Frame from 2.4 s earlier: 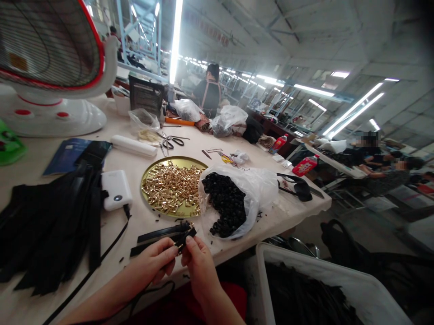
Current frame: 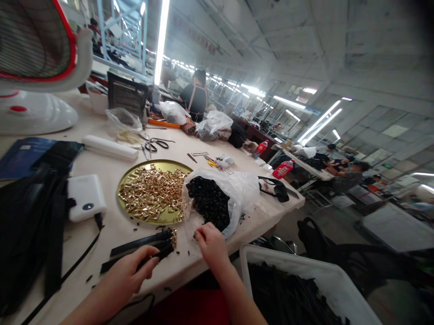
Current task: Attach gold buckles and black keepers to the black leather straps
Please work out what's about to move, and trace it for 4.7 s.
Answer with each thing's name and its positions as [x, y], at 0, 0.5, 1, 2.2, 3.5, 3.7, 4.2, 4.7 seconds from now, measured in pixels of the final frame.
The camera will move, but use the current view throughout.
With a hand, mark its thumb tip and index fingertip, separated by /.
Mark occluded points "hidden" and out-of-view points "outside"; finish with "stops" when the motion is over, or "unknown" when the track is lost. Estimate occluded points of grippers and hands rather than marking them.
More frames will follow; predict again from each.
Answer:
black leather strap: [153, 255] [149, 246] [152, 249] [149, 269] [146, 268] [155, 243] [152, 242] hidden
bunch of buckled black straps: [139, 246] [139, 246] [139, 246] [139, 246] [139, 246] [158, 240] [146, 248] hidden
black keeper loop: hidden [197, 220] [170, 239] hidden hidden hidden hidden hidden
left hand: [162, 260]/[161, 262] [164, 246]/[159, 253] [166, 251]/[160, 261] [159, 268]/[160, 271] [153, 267]/[160, 262] [154, 250]/[161, 237] [134, 245]/[140, 244] outside
right hand: [195, 235]/[193, 239] [198, 221]/[196, 224] [171, 243]/[175, 240] [171, 258]/[168, 262] [164, 262]/[164, 260] [170, 240]/[170, 237] [180, 241]/[181, 234] [173, 245]/[172, 242]

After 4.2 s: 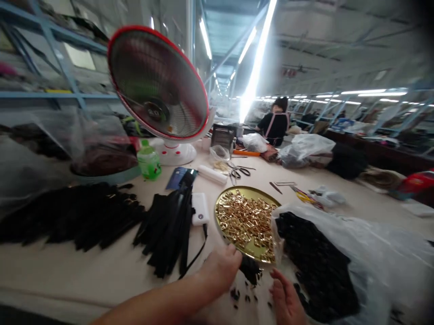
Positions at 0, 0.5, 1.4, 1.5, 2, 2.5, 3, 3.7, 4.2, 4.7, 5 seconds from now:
black leather strap: hidden hidden hidden [202, 207] [239, 265] [252, 289] [239, 282] [235, 279] [255, 262] [256, 266] [248, 261]
black keeper loop: hidden hidden hidden hidden hidden hidden hidden hidden [281, 258] [271, 266] [266, 273]
left hand: [230, 259]/[234, 260] [123, 215]/[123, 204] [190, 203]/[185, 203] [205, 211]/[201, 210] [242, 270]/[239, 270] [262, 317]/[264, 313] [244, 289]/[241, 302] [244, 287]/[239, 296] [264, 268]/[264, 276] [258, 266]/[254, 278] [254, 262]/[249, 273]
right hand: [272, 280]/[269, 271] [264, 281]/[261, 276] [266, 279]/[261, 272] [269, 279]/[263, 271] [295, 292]/[287, 280] [301, 313]/[294, 300] [322, 285]/[314, 273] [295, 255]/[291, 248] [284, 262]/[276, 263] [270, 266]/[268, 273] [264, 280]/[262, 275]

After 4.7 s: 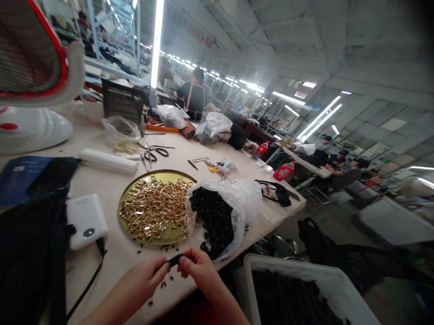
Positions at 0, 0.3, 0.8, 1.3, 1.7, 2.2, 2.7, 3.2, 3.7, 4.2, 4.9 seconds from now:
black leather strap: [168, 265] [160, 264] [161, 263] [159, 262] [164, 257] [160, 258] [162, 256] [165, 262] [162, 276] [148, 254] [137, 259]
black keeper loop: hidden hidden hidden hidden [194, 235] [180, 249] [172, 251] [174, 256] [174, 264] hidden hidden
left hand: [170, 263]/[167, 277] [166, 262]/[162, 274] [167, 262]/[162, 274] [165, 262]/[163, 273] [170, 257]/[165, 270] [170, 257]/[167, 269] [169, 256]/[166, 269] [170, 263]/[169, 276] [165, 280]/[170, 264] [150, 257]/[149, 266] [162, 247]/[158, 252]
right hand: [180, 258]/[180, 262] [181, 264]/[179, 260] [207, 236]/[208, 234] [206, 228]/[205, 227] [196, 233]/[193, 236] [183, 246]/[181, 242] [175, 254]/[174, 251] [178, 256]/[177, 261] [175, 263]/[178, 256] [173, 230]/[172, 229] [158, 255]/[162, 262]

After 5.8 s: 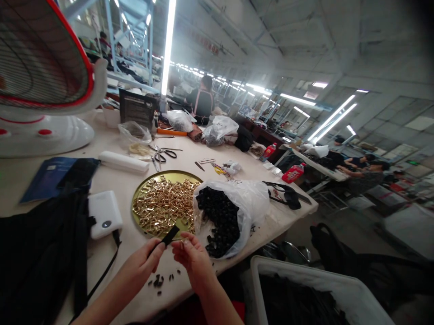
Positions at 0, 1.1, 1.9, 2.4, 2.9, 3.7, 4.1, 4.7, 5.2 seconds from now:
black leather strap: [161, 245] [167, 254] [170, 260] [168, 265] [160, 258] [165, 254] [168, 257] stops
gold buckle: [182, 241] [171, 255] [172, 263] [172, 263] hidden hidden hidden hidden hidden
black keeper loop: hidden hidden hidden hidden [187, 255] [185, 246] [182, 247] [179, 249] [176, 254]
left hand: [167, 247]/[166, 255] [174, 256]/[169, 267] [175, 260]/[169, 274] [176, 265]/[170, 276] [168, 260]/[167, 262] [175, 255]/[172, 263] [174, 258]/[171, 268] [173, 257]/[169, 267] [177, 258]/[175, 268]
right hand: [184, 241]/[183, 236] [176, 252]/[174, 255] [176, 259]/[178, 262] [177, 262]/[177, 267] [191, 255]/[186, 258] [188, 244]/[184, 242] [179, 252]/[185, 248] [182, 249]/[184, 250] [181, 252]/[181, 247]

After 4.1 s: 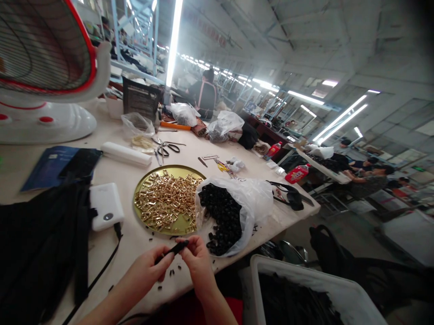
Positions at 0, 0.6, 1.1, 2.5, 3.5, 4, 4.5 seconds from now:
black leather strap: [170, 253] [169, 252] [169, 253] [168, 264] [164, 270] [169, 270] [170, 272]
gold buckle: hidden hidden hidden [176, 258] [177, 266] stops
black keeper loop: [184, 244] [181, 245] [178, 251] hidden hidden hidden hidden
left hand: [176, 255]/[172, 264] [175, 254]/[170, 263] [179, 255]/[176, 264] [176, 262]/[176, 264] [170, 279]/[178, 274] [171, 275]/[178, 265] [173, 279]/[182, 266]
right hand: [181, 248]/[187, 245] [184, 246]/[186, 247] [184, 249]/[183, 244] [180, 262]/[179, 264] [176, 265]/[177, 264] [178, 270]/[174, 266] [178, 273]/[177, 270]

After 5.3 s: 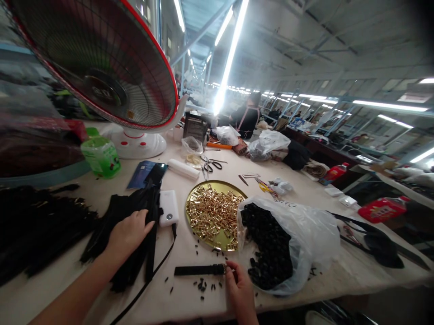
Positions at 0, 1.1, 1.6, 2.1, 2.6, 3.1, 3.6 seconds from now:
black leather strap: hidden [214, 262] [203, 271] [203, 271] [209, 267] [199, 292] [199, 292]
black keeper loop: hidden [257, 252] [253, 255] [240, 259] [231, 261] [230, 272] [224, 268]
left hand: [153, 222]/[150, 217] [217, 268]/[214, 273] [220, 264]/[222, 269] [213, 279]/[217, 282] [219, 269]/[217, 279] [217, 282]/[227, 277] [222, 278]/[222, 284]
right hand: [228, 269]/[226, 266] [257, 255]/[253, 256] [252, 253]/[252, 254] [241, 261]/[240, 254] [235, 266]/[235, 256] [235, 270]/[237, 276] [227, 274]/[227, 273]

